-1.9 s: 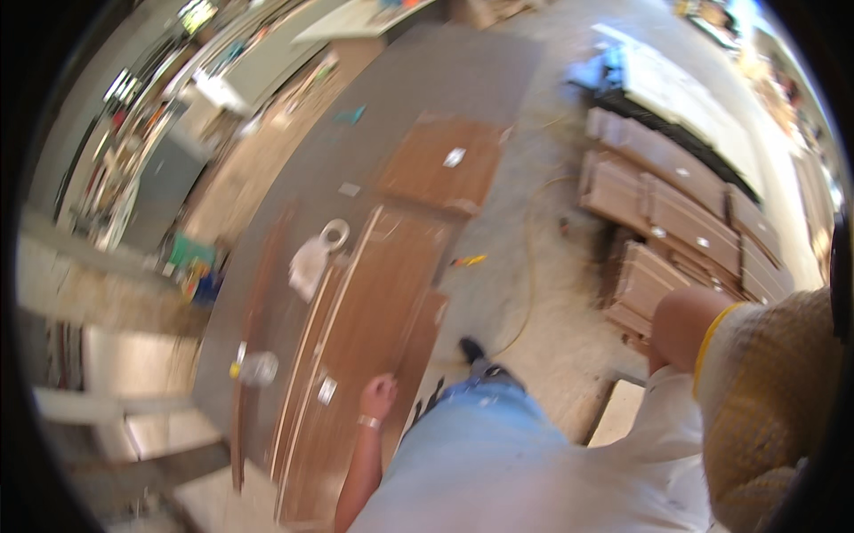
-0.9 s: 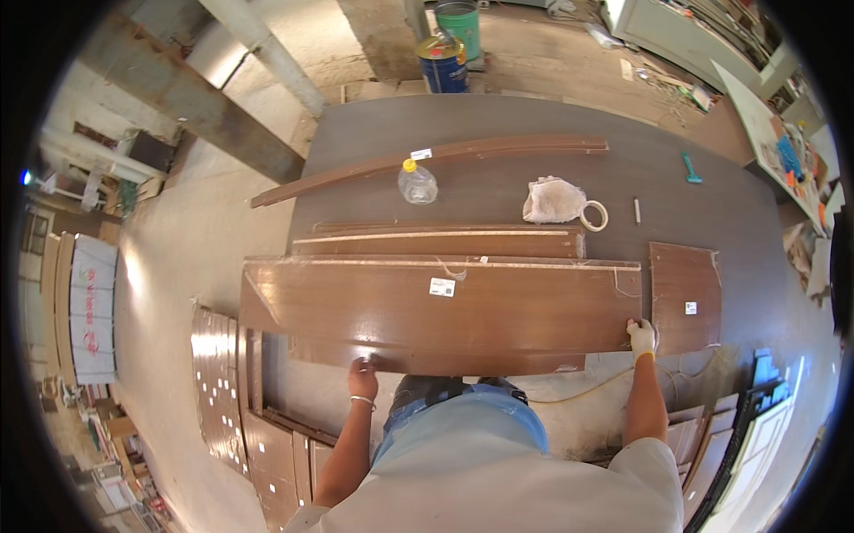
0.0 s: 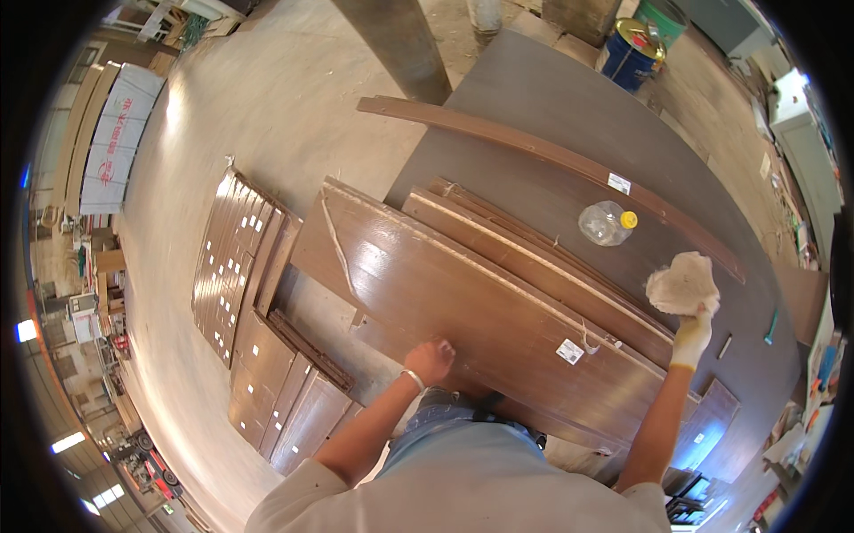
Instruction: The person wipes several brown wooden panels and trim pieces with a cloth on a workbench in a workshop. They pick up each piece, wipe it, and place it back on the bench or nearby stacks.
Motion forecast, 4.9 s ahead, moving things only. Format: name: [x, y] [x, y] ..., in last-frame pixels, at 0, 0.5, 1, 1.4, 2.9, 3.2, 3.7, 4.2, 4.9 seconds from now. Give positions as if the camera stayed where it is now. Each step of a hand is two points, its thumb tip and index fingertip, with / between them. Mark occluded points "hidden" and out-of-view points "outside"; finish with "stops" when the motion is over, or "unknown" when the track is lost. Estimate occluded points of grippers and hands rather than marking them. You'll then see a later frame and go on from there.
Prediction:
pale wiping cloth: [683, 284] [667, 383] [574, 446] [573, 449] [635, 413] [637, 407] [647, 403] [659, 400] [635, 463]
clear plastic bottle with yellow cap: [606, 223] [606, 223] [606, 223] [606, 223] [606, 223] [627, 242] [676, 353] [672, 330] [658, 269]
left hand: [449, 352]/[445, 351] [494, 377]/[491, 370] [500, 426]/[505, 416] [530, 454]/[545, 439] [557, 246]/[559, 207] [610, 240]/[624, 215] [655, 349]/[662, 355] [650, 321]/[666, 325] [583, 243]/[596, 213]
right hand: [702, 307]/[705, 291] [691, 403]/[683, 355] [575, 448]/[580, 427] [580, 452]/[577, 421] [627, 426]/[632, 400] [637, 417]/[636, 392] [649, 409]/[646, 384] [662, 410]/[662, 378] [616, 454]/[625, 442]

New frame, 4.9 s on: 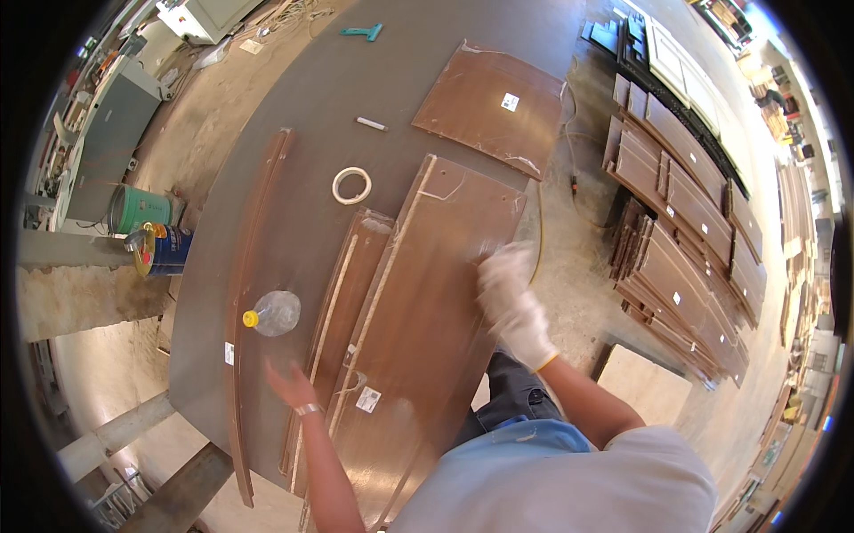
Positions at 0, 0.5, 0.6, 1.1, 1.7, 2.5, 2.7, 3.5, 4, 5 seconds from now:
pale wiping cloth: [506, 282] [503, 187] [481, 221] [394, 277] [425, 169] [436, 137] [482, 92] [359, 402] [343, 396] [323, 524]
left hand: [292, 363]/[263, 359] [351, 452]/[328, 457] [350, 449]/[327, 458] [352, 448]/[332, 457] [362, 444]/[340, 453] [365, 446]/[342, 454] unknown
right hand: [499, 305]/[487, 284] [501, 205]/[501, 186] [478, 241]/[470, 221] [393, 285]/[373, 270] [408, 174]/[409, 162] [441, 147]/[446, 142] [509, 76]/[496, 77] [379, 393]/[360, 392] [366, 390]/[350, 388] [338, 520]/[321, 527]

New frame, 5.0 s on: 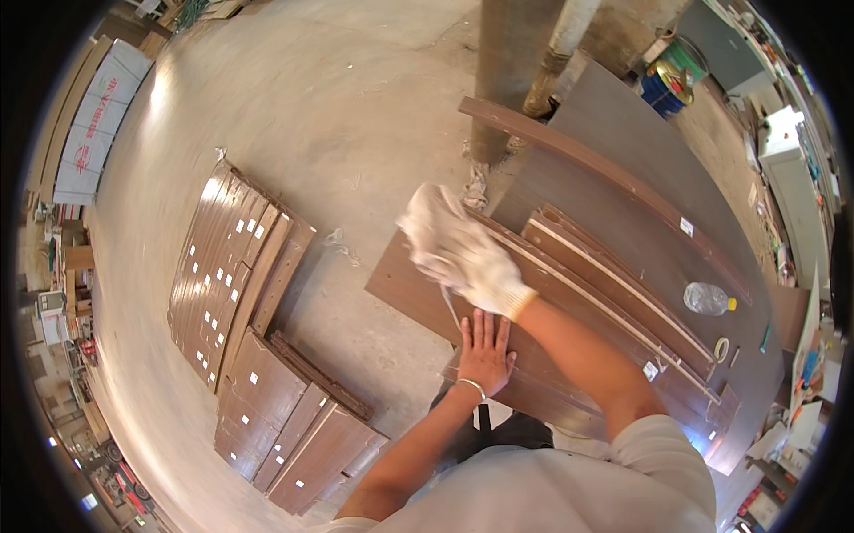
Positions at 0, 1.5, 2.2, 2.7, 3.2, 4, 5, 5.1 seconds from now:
pale wiping cloth: [438, 235] [590, 301] [474, 292] [402, 276] [431, 302] [629, 421] [675, 419] [674, 419]
left hand: [513, 353]/[503, 317] [483, 394]/[492, 364] [430, 329]/[432, 311] [359, 302]/[353, 282] [350, 324]/[351, 309] [584, 394]/[596, 381] [651, 364]/[665, 348] [651, 364]/[664, 348]
right hand: [449, 265]/[435, 231] [605, 325]/[610, 312] [519, 300]/[512, 285] [400, 291]/[401, 273] [429, 324]/[417, 309] [614, 425]/[628, 414] [663, 413]/[668, 418] [663, 413]/[668, 418]

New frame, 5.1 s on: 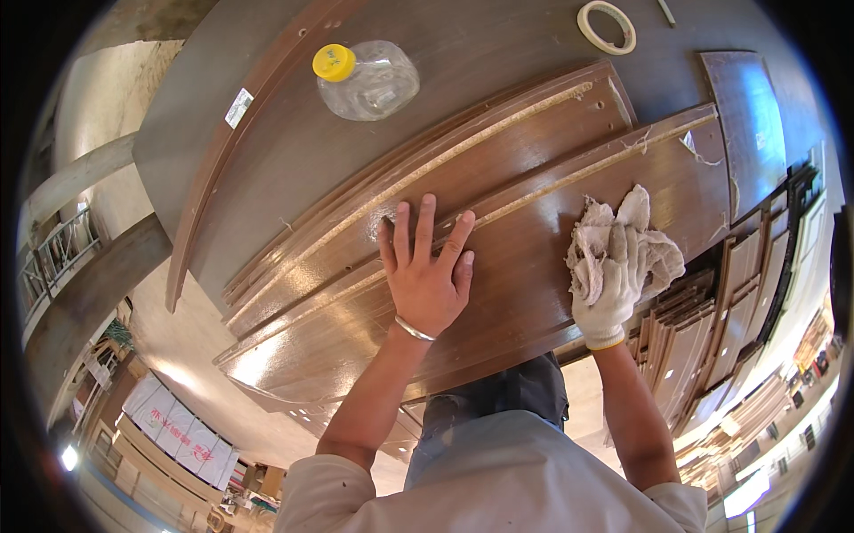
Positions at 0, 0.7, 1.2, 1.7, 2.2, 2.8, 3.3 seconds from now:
pale wiping cloth: [623, 247] [622, 246] [641, 239] [639, 142] [677, 231] [758, 229] [494, 341]
left hand: [449, 252]/[440, 211] [440, 280]/[426, 240] [412, 293]/[376, 266] [381, 319]/[340, 297] [379, 314]/[328, 286] [389, 309]/[342, 284] [405, 319]/[362, 295]
right hand: [584, 261]/[605, 259] [584, 260]/[604, 256] [592, 238]/[621, 228] [599, 169]/[609, 141] [647, 240]/[661, 219] [753, 226]/[771, 214] [509, 359]/[495, 343]

